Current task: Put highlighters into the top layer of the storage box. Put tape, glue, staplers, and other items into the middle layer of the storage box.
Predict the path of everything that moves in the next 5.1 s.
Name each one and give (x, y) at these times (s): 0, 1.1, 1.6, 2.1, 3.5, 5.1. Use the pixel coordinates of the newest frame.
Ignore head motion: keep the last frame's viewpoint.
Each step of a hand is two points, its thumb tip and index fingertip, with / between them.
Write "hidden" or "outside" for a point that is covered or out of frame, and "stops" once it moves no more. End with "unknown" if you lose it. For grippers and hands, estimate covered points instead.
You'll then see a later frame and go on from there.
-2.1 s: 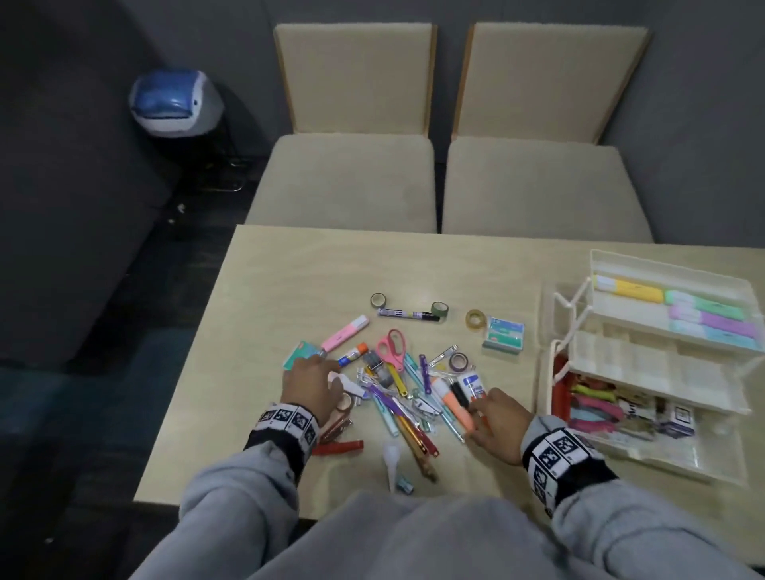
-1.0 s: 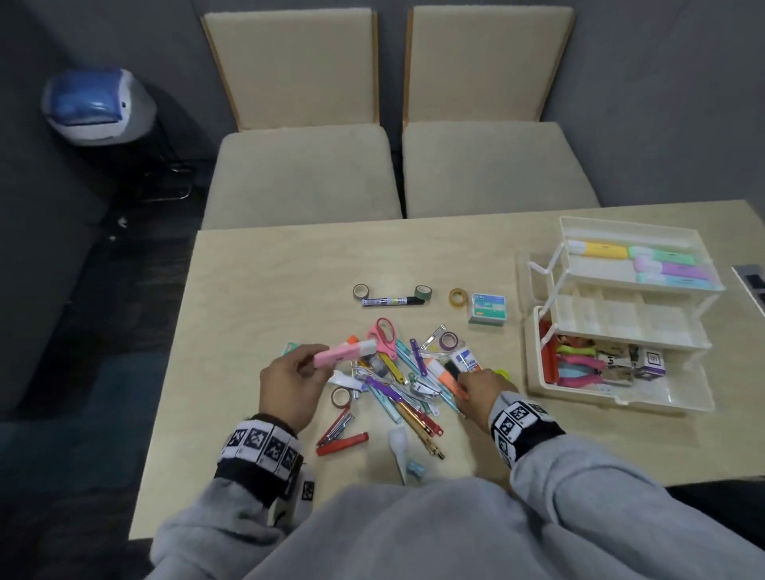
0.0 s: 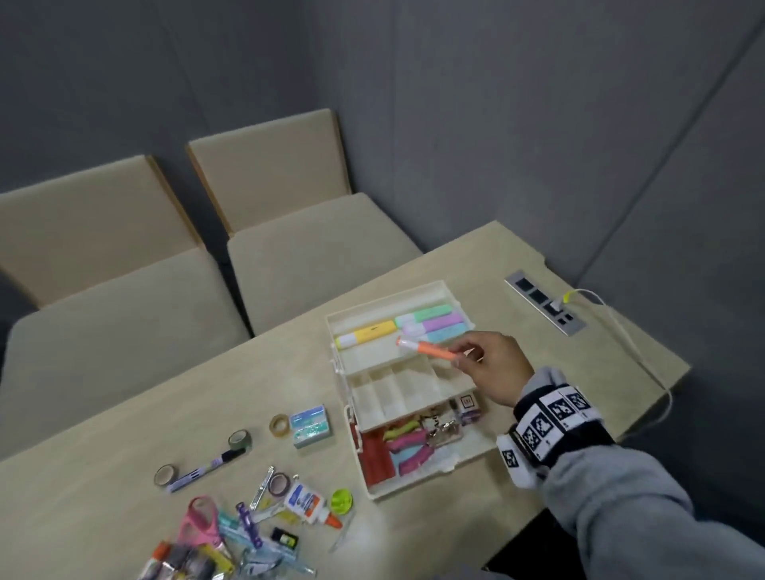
white correction pen: outside outside outside outside (228, 541) (439, 460)

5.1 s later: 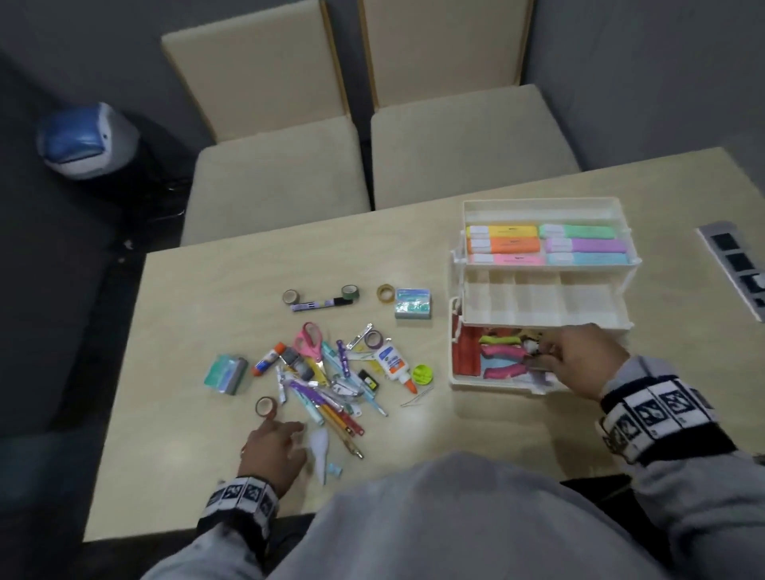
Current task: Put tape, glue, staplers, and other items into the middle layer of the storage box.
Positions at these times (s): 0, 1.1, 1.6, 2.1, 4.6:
white correction pen: (538, 378) (574, 380) stops
white correction tape dispenser: (319, 450) hidden (501, 365) (526, 378) (539, 379)
left hand: (299, 453)/(302, 434) (279, 455)/(279, 443) unknown

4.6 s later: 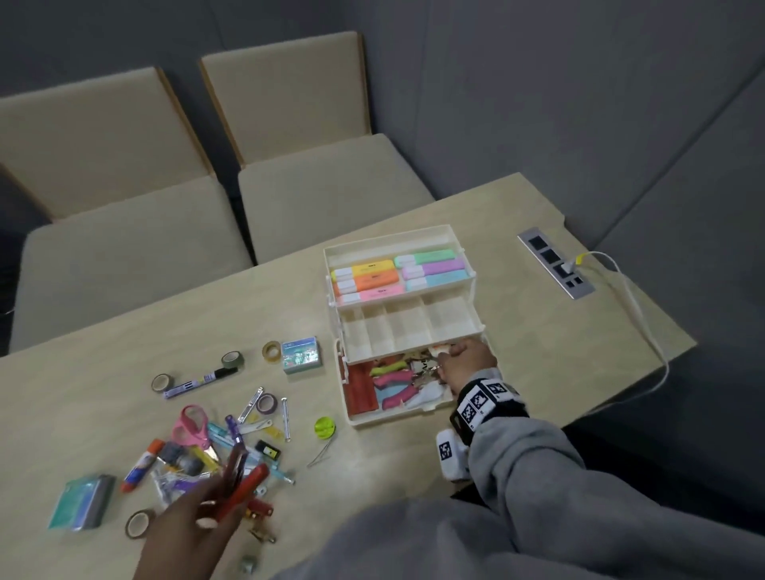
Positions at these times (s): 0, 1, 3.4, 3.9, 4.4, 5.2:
purple tape roll: (267, 403) (267, 403) hidden hidden (449, 294) (449, 294)
brown tape roll: (140, 524) (140, 524) hidden hidden hidden (430, 301)

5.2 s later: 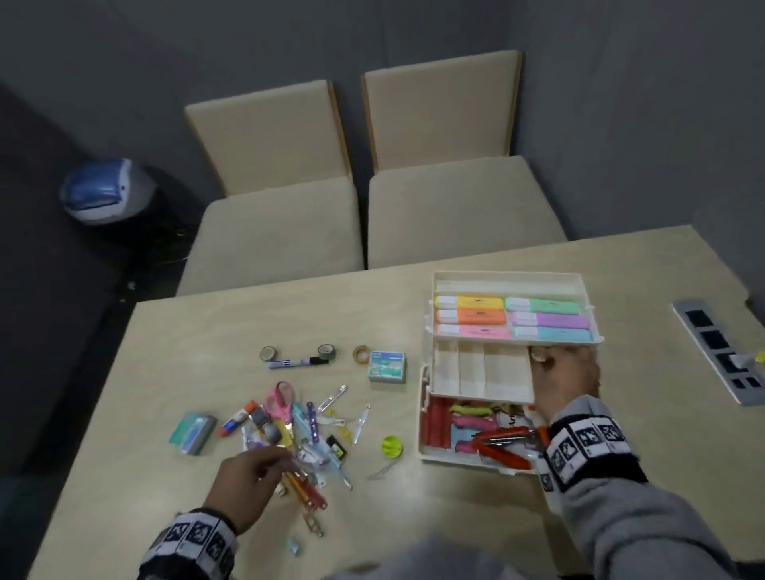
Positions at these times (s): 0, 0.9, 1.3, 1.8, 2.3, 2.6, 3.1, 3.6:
gray patterned tape roll: (268, 354) (269, 347) (261, 347) (236, 361) (284, 382) (410, 376) (536, 387) (552, 381)
dark green tape roll: (326, 352) (326, 352) (326, 349) (341, 358) (375, 351) (545, 380) (541, 363) (543, 364)
tan tape roll: (361, 354) (361, 354) (369, 351) (380, 348) (394, 343) (433, 349) (503, 360) (576, 372)
left hand: (288, 470)/(297, 464) (256, 363)/(265, 363) (244, 362)/(254, 360) (225, 382)/(232, 359) (274, 395)/(279, 380) (398, 395)/(414, 387) (528, 398)/(537, 401) (552, 402)/(552, 399)
right hand: (535, 361)/(536, 358) (333, 387)/(343, 376) (326, 375)/(327, 345) (337, 388)/(342, 371) (365, 367)/(372, 354) (535, 391)/(542, 383) (557, 384)/(544, 359) (597, 399)/(571, 377)

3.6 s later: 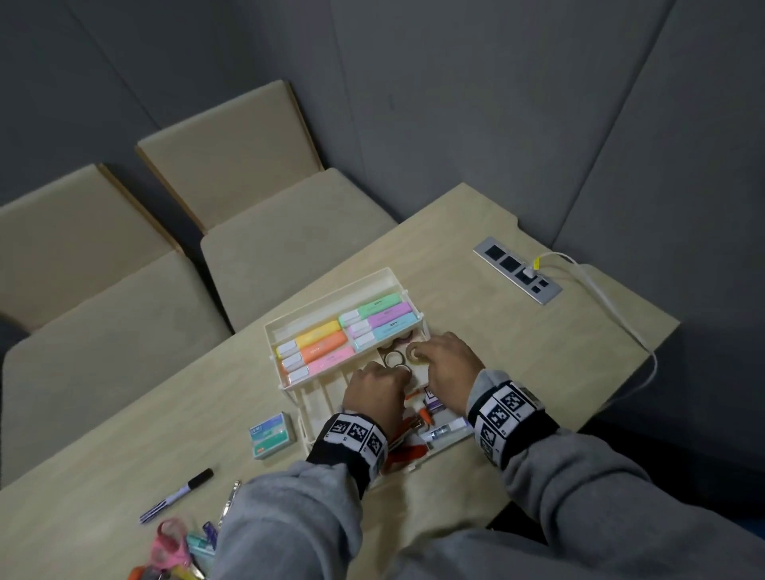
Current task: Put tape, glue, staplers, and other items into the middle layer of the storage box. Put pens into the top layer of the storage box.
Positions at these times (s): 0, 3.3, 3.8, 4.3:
thin clear plastic stick: (308, 546) (308, 546) (300, 562) (310, 566)

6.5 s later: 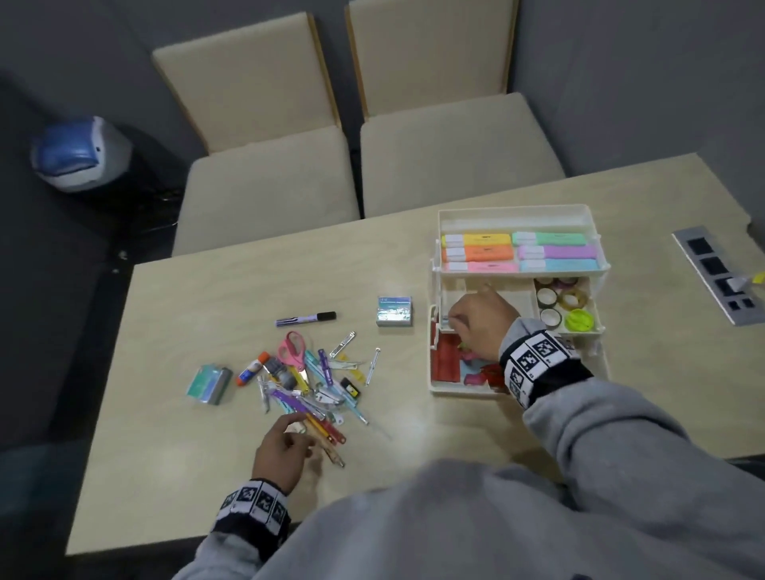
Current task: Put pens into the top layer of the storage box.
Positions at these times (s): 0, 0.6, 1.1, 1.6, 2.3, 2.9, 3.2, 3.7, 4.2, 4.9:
gray rectangular stationery case: (280, 372) (280, 372) (285, 371) (291, 369) (470, 306) (454, 295) stops
left hand: (300, 437)/(310, 419) (264, 382)/(268, 365) (279, 379)/(276, 364) (290, 374)/(288, 358) (307, 421)/(311, 412) (305, 443)/(307, 429) (298, 426)/(302, 412) (264, 420)/(267, 404) (306, 403)/(318, 381) (319, 401)/(327, 399)
right hand: (459, 317)/(472, 335) (424, 359)/(424, 360) (380, 399)/(379, 401) (302, 399)/(309, 365) (466, 320)/(470, 304) (449, 310)/(452, 305) (448, 318)/(452, 324) (464, 314)/(461, 321) (395, 367)/(398, 370) (401, 410)/(410, 405)

